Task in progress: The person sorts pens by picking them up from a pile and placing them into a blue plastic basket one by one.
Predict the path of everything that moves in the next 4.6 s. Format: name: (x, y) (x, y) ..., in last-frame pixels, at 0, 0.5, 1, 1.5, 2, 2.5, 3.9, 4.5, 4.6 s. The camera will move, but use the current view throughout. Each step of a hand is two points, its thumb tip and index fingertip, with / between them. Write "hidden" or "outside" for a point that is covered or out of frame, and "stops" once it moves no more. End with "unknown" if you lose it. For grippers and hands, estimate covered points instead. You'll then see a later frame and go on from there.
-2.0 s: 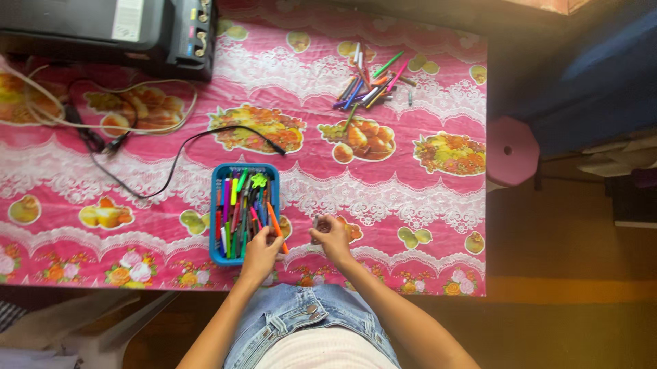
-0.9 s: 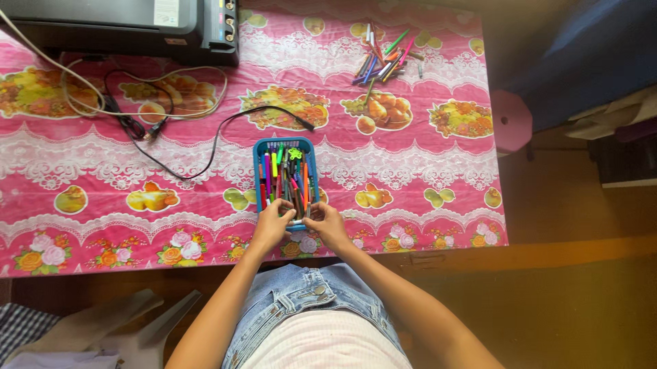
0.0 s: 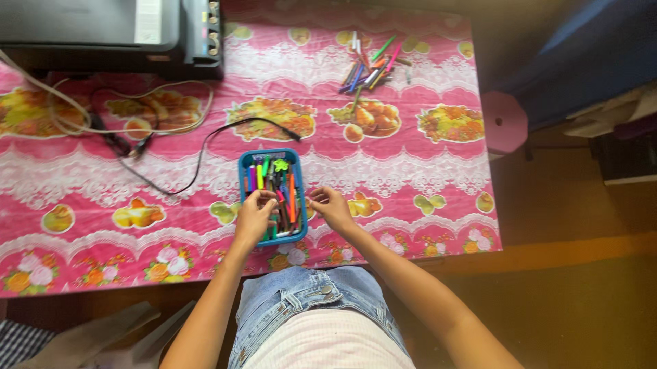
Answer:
olive green pen: (355, 100) (355, 100) (365, 96) (362, 118) (339, 190) (294, 218) hidden hidden hidden
left hand: (274, 201)/(274, 197) (355, 139)/(353, 136) (362, 118)/(364, 112) (361, 135)/(360, 133) (343, 203)/(341, 197) (302, 228)/(294, 218) (314, 186)/(321, 179) (362, 122)/(364, 119) (361, 120)/(363, 112)
right hand: (310, 201)/(311, 196) (380, 150)/(380, 144) (380, 135)/(381, 124) (379, 149)/(378, 144) (354, 202)/(353, 194) (311, 221)/(309, 212) (368, 187)/(366, 181) (411, 131)/(410, 127) (409, 127)/(408, 121)

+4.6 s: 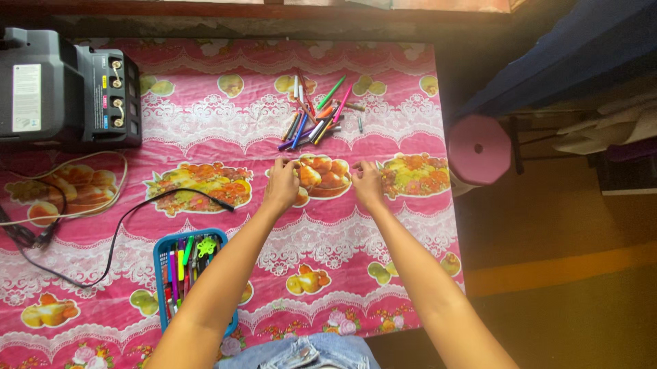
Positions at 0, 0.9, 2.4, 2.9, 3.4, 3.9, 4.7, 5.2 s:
bunch of assorted colored pens: (314, 119) (319, 114) (294, 188) (293, 189) (299, 222) (294, 229) (303, 233) (303, 233)
left hand: (294, 175)/(298, 165) (311, 120)/(317, 100) (257, 146)/(267, 125) (271, 168)/(271, 146) (278, 225)/(285, 206) (273, 211)/(268, 196) (269, 138)/(263, 124) (265, 131)/(259, 121)
right hand: (354, 174)/(354, 167) (318, 118)/(331, 91) (312, 147)/(289, 124) (313, 164)/(294, 144) (312, 224)/(292, 202) (318, 212)/(296, 194) (290, 85)/(285, 64) (283, 66)/(274, 38)

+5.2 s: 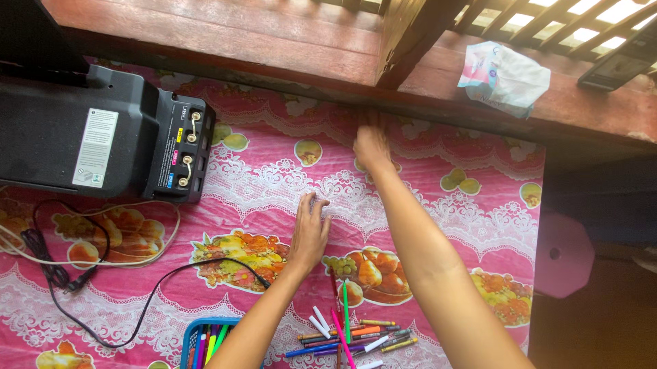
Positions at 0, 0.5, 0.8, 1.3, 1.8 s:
dark brown pen: hidden (347, 156) (344, 208) (356, 310) hidden
left hand: (328, 214)/(325, 201) (329, 216)/(324, 203) (328, 240)/(327, 230) (324, 316)/(326, 304) (345, 364)/(344, 354)
right hand: (362, 138)/(360, 107) (359, 158)/(356, 151) (353, 213)/(353, 206) (363, 317)/(367, 310) outside

